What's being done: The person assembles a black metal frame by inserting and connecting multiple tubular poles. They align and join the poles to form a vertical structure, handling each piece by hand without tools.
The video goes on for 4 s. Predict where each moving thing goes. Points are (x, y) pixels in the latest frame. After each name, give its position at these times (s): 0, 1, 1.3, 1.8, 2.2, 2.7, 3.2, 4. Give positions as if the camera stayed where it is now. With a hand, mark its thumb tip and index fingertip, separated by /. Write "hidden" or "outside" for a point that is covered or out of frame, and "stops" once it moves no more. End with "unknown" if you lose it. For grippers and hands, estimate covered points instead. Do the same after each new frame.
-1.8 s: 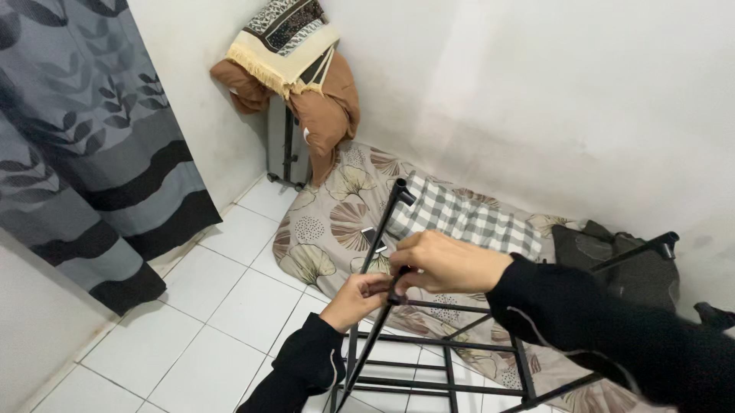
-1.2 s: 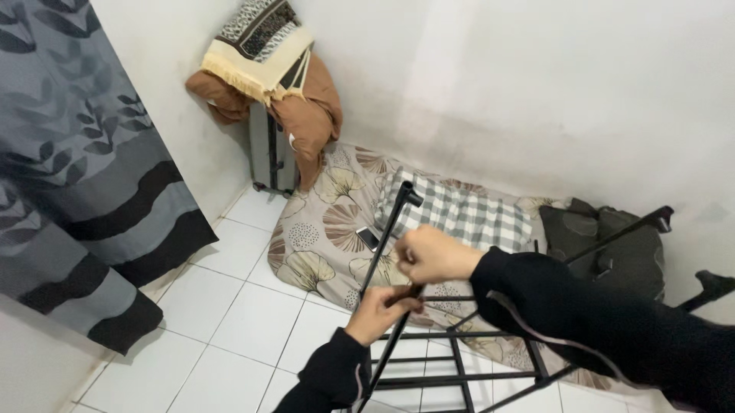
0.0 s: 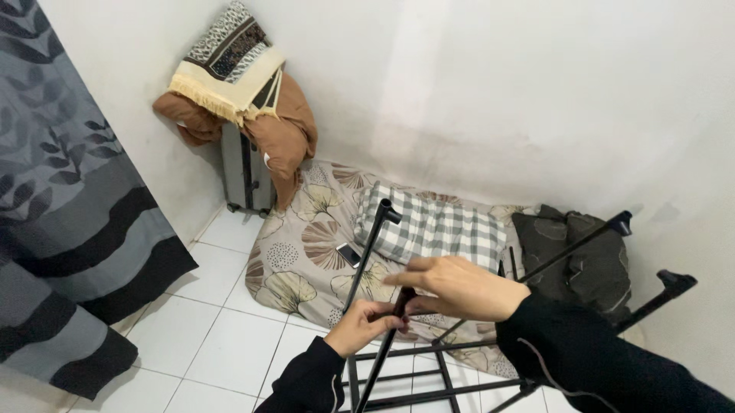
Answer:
black plastic corner connector: (405, 298) (406, 300) (408, 309) (415, 302) (416, 300) (414, 271) stops
black plastic corner connector: (388, 212) (388, 212) (388, 212) (388, 212) (388, 212) (388, 212) (370, 203) (379, 208)
left hand: (399, 324)/(405, 324) (405, 318)/(409, 316) (404, 325)/(407, 326) (404, 322)/(409, 320) (405, 319)/(411, 319) (373, 230)/(360, 208) (371, 226)/(368, 220) (374, 229)/(374, 222)
right hand: (404, 315)/(387, 283) (382, 289)/(407, 290) (416, 320)/(379, 286) (406, 314)/(397, 284) (408, 321)/(398, 272) (400, 204)/(370, 188) (355, 197)/(374, 200) (359, 208)/(380, 203)

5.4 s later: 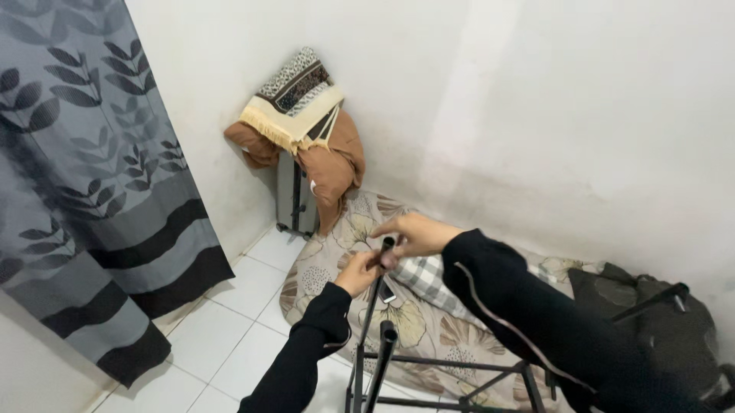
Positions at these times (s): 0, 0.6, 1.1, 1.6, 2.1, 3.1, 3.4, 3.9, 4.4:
black plastic corner connector: (387, 247) (385, 246) (386, 253) (363, 256) (370, 251) (366, 259) (368, 260) (374, 260) (395, 265)
left hand: (387, 268)/(391, 260) (387, 267)/(387, 260) (375, 266)/(380, 257) (372, 266)/(375, 261) (369, 266)/(374, 259) (364, 267)/(369, 258) (367, 270)/(373, 263) (371, 269)/(377, 261) (449, 266)/(458, 235)
right hand: (380, 257)/(374, 235) (392, 249)/(377, 233) (368, 242)/(387, 239) (351, 253)/(356, 246) (360, 252)/(360, 242) (357, 240)/(371, 245) (364, 248)/(362, 238) (369, 249)/(363, 239) (536, 321)/(529, 292)

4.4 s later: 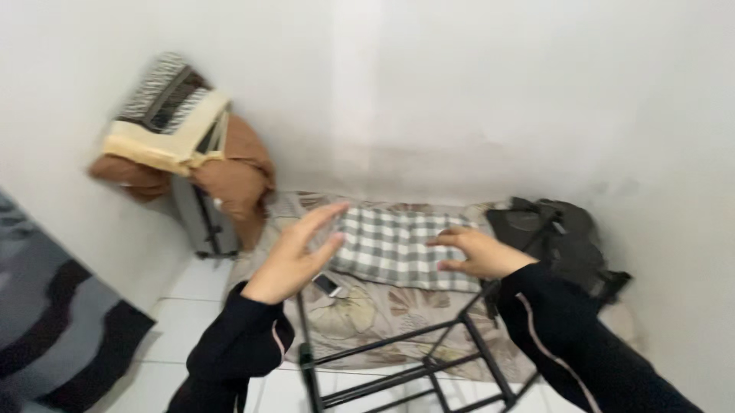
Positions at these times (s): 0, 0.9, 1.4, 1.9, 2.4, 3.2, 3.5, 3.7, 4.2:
black plastic corner connector: (289, 257) (341, 251) stops
black plastic corner connector: (551, 218) (557, 225) (570, 213) (541, 212) (547, 212) (553, 215) (537, 218) (568, 227) (559, 221)
left hand: (340, 244)/(344, 210) (524, 243)/(520, 236) (528, 240)/(524, 234) (514, 236)/(514, 231) (516, 240)/(521, 237) (506, 237)/(508, 232) (501, 234)/(501, 230) (511, 242)/(513, 236) (515, 240)/(517, 234)
right hand: (439, 267)/(429, 243) (539, 229)/(540, 223) (556, 229)/(534, 218) (518, 209)/(526, 216) (520, 218)/(536, 215) (535, 223)/(533, 212) (512, 217)/(525, 211) (544, 229)/(524, 217) (543, 221)/(533, 211)

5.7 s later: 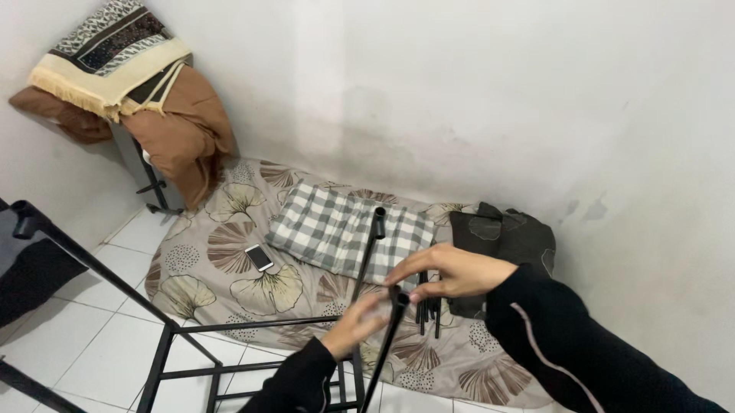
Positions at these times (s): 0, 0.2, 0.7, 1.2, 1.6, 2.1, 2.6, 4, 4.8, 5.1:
left hand: (384, 320)/(390, 296) (380, 326)/(402, 318) (386, 310)/(392, 305) (402, 317)/(409, 312) (402, 318)/(410, 313) (407, 315)/(415, 313) (413, 307)/(421, 302) (404, 318)/(412, 315) (380, 278)/(383, 249) (493, 259)/(495, 232)
right hand: (413, 304)/(388, 283) (405, 315)/(375, 298) (393, 306)/(380, 287) (383, 283)/(406, 282) (403, 316)/(393, 285) (432, 331)/(405, 271) (434, 310)/(395, 281) (395, 312)/(391, 283) (389, 349)/(378, 294) (457, 275)/(450, 252)

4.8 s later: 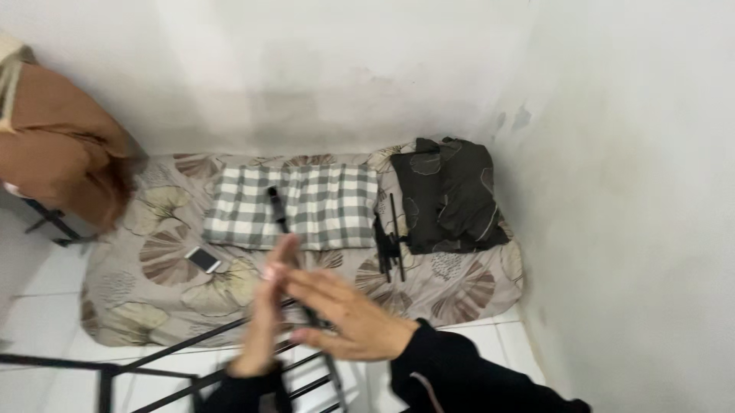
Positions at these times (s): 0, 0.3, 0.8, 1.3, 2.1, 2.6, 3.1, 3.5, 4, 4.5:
long black metal tube: hidden hidden hidden (387, 241) (393, 200) (488, 32) (418, 56) (386, 95) (395, 107) (560, 91)
left hand: (275, 260)/(285, 225) (404, 204)/(406, 175) (424, 233)/(416, 223) (388, 267)/(381, 257) (398, 227)/(392, 224) (457, 169)/(435, 162) (279, 212)/(276, 200) (300, 218)/(300, 203) (293, 204)/(293, 198) outside
right hand: (297, 332)/(277, 277) (378, 229)/(369, 207) (435, 248)/(431, 241) (394, 261)/(397, 257) (416, 163)/(405, 163) outside outside outside outside/(482, 23) (518, 174)/(498, 173)

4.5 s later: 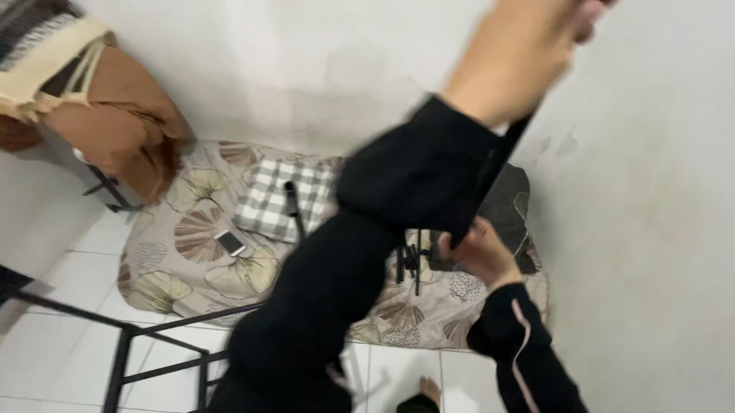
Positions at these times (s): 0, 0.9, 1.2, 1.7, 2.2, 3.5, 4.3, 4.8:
black plastic corner connector: (292, 197) (292, 197) (292, 197) (292, 197) (292, 197) (292, 197) (272, 174) (262, 170)
long black metal tube: (501, 161) (391, 253) (389, 264) (402, 239) hidden hidden hidden hidden
short black metal tube: (407, 263) (407, 263) (407, 263) (417, 250) (412, 184) (345, 242) (336, 231) (332, 226)
left hand: (571, 15)/(586, 5) (395, 275)/(389, 271) (388, 284)/(384, 279) (403, 266)/(393, 257) (401, 192)/(400, 190) (305, 190)/(307, 189) (325, 187)/(321, 186) (314, 186)/(307, 174)
right hand: (470, 228)/(454, 224) (436, 267)/(433, 266) (415, 255)/(414, 251) (414, 249)/(415, 253) (414, 186)/(415, 173) (330, 212)/(320, 208) (322, 206)/(316, 206) (328, 199)/(317, 209)

